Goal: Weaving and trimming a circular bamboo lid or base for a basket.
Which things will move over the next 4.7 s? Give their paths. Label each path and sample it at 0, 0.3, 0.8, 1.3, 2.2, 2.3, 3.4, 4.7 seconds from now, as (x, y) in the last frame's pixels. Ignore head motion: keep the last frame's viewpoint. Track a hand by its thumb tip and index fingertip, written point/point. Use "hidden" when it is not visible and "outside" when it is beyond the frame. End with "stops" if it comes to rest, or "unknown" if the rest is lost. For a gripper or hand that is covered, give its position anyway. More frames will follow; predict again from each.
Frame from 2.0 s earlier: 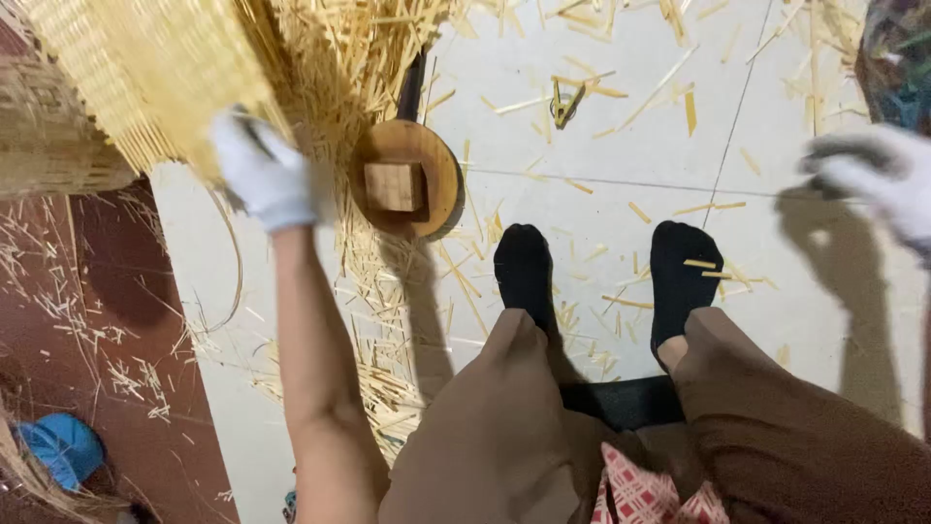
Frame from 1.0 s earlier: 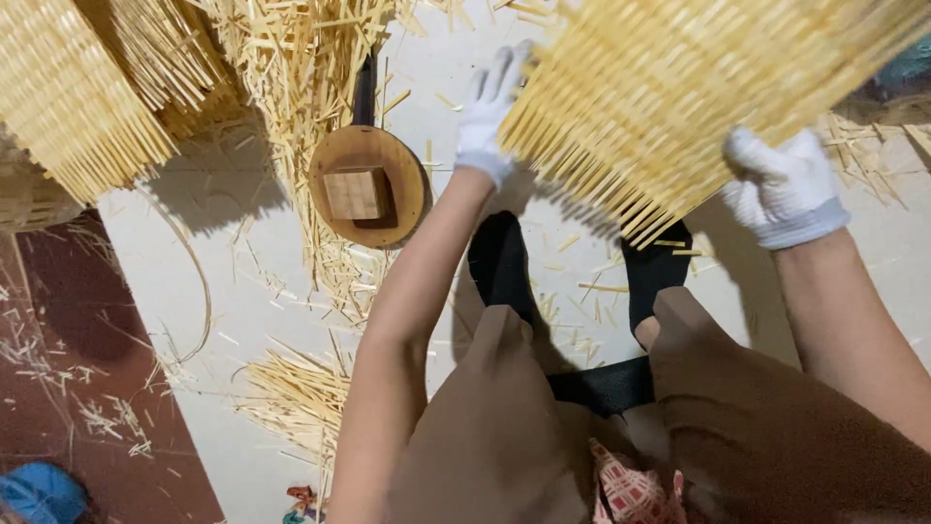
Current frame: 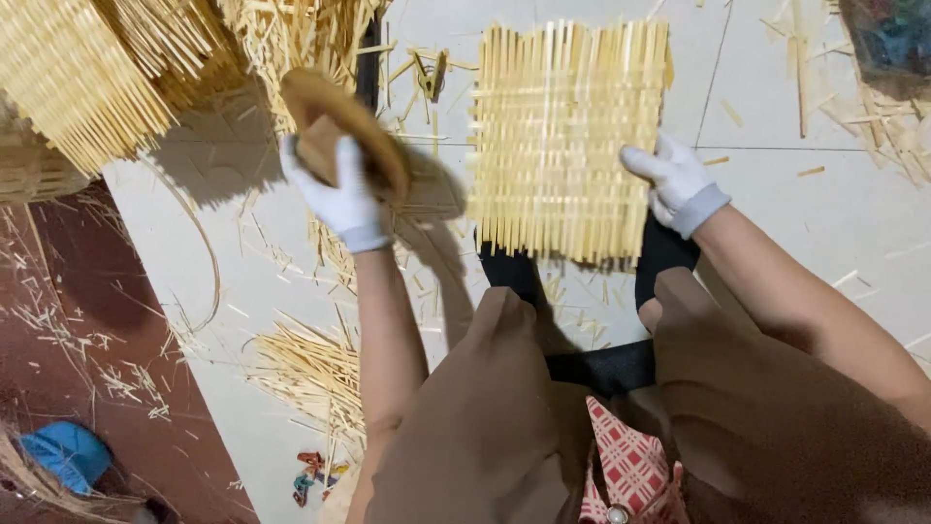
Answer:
woven bamboo mat: (567, 143) (605, 142) (583, 157) (578, 159) (594, 162) (592, 162) (600, 151) (570, 147)
round wooden mold with block handle: (343, 134) (526, 175) (576, 165) (575, 166) (583, 166) (583, 170) (589, 169) hidden
left hand: (350, 141)/(288, 133) (540, 206)/(539, 142) (586, 206)/(602, 138) (584, 206)/(604, 136) (593, 202)/(596, 139) (589, 213)/(587, 146) (290, 307)/(287, 304) (544, 180)/(556, 157)
right hand: (623, 153)/(616, 127) (634, 169)/(630, 149) (649, 157)/(632, 149) (651, 156)/(637, 153) (630, 160)/(617, 144) (624, 170)/(617, 154) (636, 181)/(628, 156) (585, 188)/(571, 147)

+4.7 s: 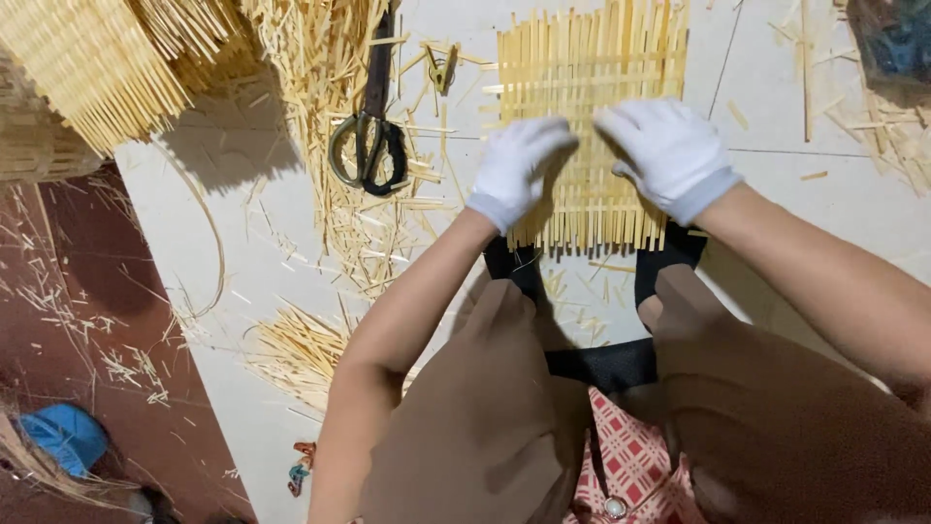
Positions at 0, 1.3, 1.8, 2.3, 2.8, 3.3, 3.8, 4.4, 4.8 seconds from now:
woven bamboo mat: (589, 131) (599, 91) (597, 97) (599, 102) (597, 98) (597, 123) (596, 141) (602, 143) (609, 123)
left hand: (560, 165)/(574, 142) (545, 151)/(574, 79) (550, 160)/(576, 78) (597, 177)/(588, 89) (602, 189)/(601, 120) (601, 196)/(599, 123) (561, 133)/(585, 92) (541, 148)/(527, 106) (540, 149)/(569, 103)
right hand: (602, 172)/(591, 130) (630, 122)/(626, 78) (625, 161)/(630, 67) (605, 196)/(628, 82) (600, 208)/(623, 94) (550, 85)/(566, 26) (634, 122)/(681, 91) (653, 141)/(679, 106) (639, 124)/(652, 93)

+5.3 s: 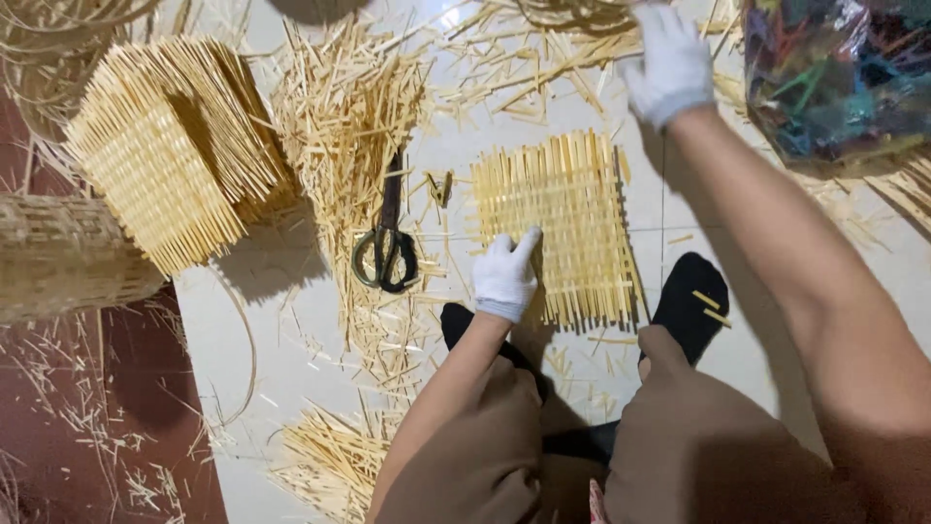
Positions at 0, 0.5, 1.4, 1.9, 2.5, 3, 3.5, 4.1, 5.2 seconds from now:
woven bamboo mat: (557, 226) (546, 223) (515, 224) (515, 224) (515, 224) (515, 224) (515, 224) (515, 224) (519, 282)
thin bamboo hoop: hidden hidden (550, 76) (517, 99) (518, 147) (561, 210) (547, 217) stops
bunch of bamboo hoops: (582, 12) (606, 14) (553, 69) (567, 84) hidden hidden hidden hidden hidden
left hand: (524, 258)/(539, 231) (517, 256)/(533, 228) (564, 145)/(559, 121) (526, 174)/(545, 151) (458, 218)/(472, 231) (510, 247)/(494, 191) (481, 223)/(474, 195) (487, 229)/(481, 207) (494, 224)/(489, 201)
right hand: (625, 65)/(637, 13) (639, 40)/(644, 33) (587, 127)/(589, 120) (572, 145)/(566, 123) (665, 31)/(666, 29) (607, 180)/(594, 160) (603, 196)/(608, 174) (601, 205)/(600, 183) (606, 204)/(606, 185)

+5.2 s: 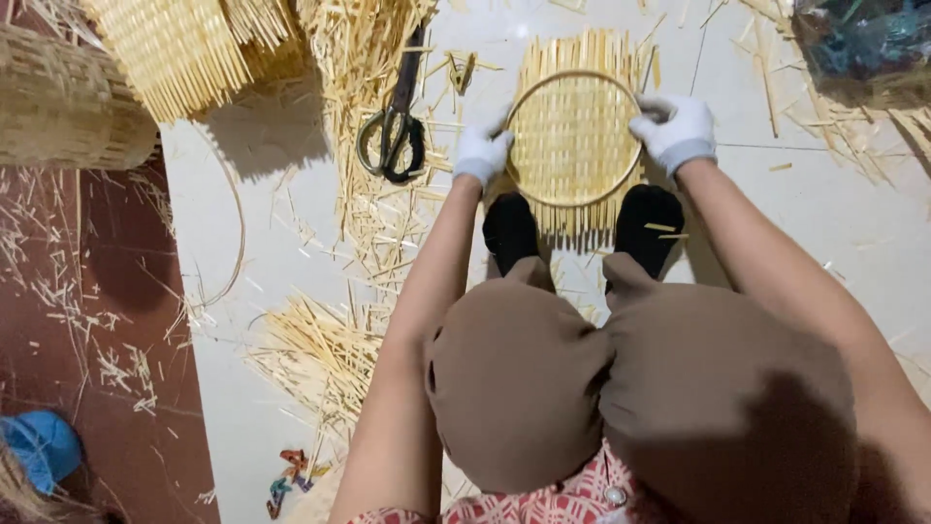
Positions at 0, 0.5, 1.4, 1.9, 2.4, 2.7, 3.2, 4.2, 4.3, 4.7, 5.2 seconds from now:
woven bamboo mat: (575, 140) (591, 139) (591, 146) (574, 140) (566, 158) (561, 147) (553, 153) (586, 183) (590, 181) (618, 159) (622, 177)
thin bamboo hoop: (573, 138) (584, 188) (591, 191) (584, 186) (582, 186) (580, 188) (577, 193) (579, 197) (580, 190) (593, 196) (595, 187)
left hand: (510, 134)/(508, 107) (518, 184)/(521, 156) (578, 139)/(594, 124) (583, 131)/(594, 121) (583, 127)/(585, 123) (540, 158)/(542, 134) (540, 153)/(552, 128) (542, 146)/(545, 141) (536, 145)/(524, 130) (590, 265)/(597, 282) (562, 236)/(560, 250)
right hand: (634, 123)/(637, 103) (645, 179)/(646, 161) (621, 143)/(617, 131) (608, 112)/(611, 133) (602, 115)/(606, 133) (599, 116)/(596, 99) (560, 133)/(559, 128) (558, 127)/(573, 144) (559, 127)/(571, 138) (506, 178)/(533, 181) (542, 116)/(567, 136)

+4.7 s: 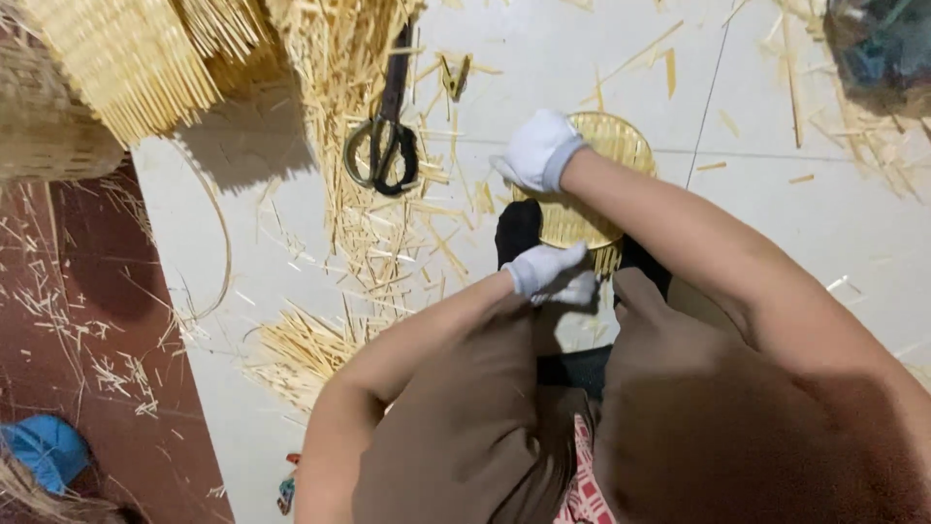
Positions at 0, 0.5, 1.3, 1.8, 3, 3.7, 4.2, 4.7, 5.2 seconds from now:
woven bamboo mat: (589, 182) (586, 175) (598, 188) (588, 207) (581, 210) (590, 211) (608, 204) (600, 210) (600, 210)
thin bamboo hoop: (588, 180) (591, 172) (600, 192) (591, 199) (582, 202) (592, 205) (610, 198) (602, 210) (602, 210)
left hand: (585, 253)/(593, 270) (556, 222)/(555, 235) (573, 141)/(579, 98) (580, 127)/(586, 114) (546, 162)/(551, 147) (546, 158)/(542, 146) (546, 179)/(545, 173) (541, 172)/(537, 153) (229, 318)/(236, 291)
right hand: (491, 165)/(522, 166) (530, 94)/(560, 114) (616, 132)/(606, 118) (596, 131)/(600, 109) (559, 144)/(550, 125) (556, 150)/(571, 150) (520, 169)/(559, 171) (592, 147)/(584, 121) unknown

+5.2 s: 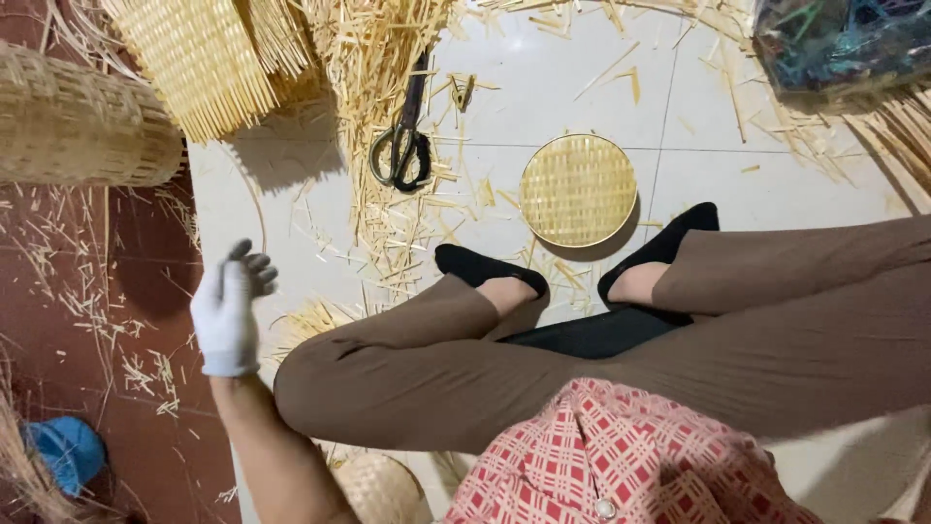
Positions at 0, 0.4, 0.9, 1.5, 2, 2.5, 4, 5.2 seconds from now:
woven bamboo mat: (579, 191) (579, 191) (557, 155) (552, 166) (575, 143) (572, 177) (559, 154) (564, 183)
round wooden mold with block handle: hidden hidden (548, 154) (547, 167) (568, 147) (567, 177) (557, 157) (555, 173)
thin bamboo hoop: (579, 191) (579, 191) (557, 159) (553, 169) (573, 148) (570, 180) (557, 157) hidden
large black scissors: (404, 131) (404, 131) (404, 131) (404, 131) (404, 131) (404, 131) (415, 165) (524, 234)
left hand: (254, 263)/(261, 248) (514, 236)/(511, 231) (533, 207)/(536, 188) (529, 286)/(529, 259) (448, 305)/(432, 269) (477, 330)/(465, 293) (424, 173)/(408, 192) (528, 252)/(504, 245)

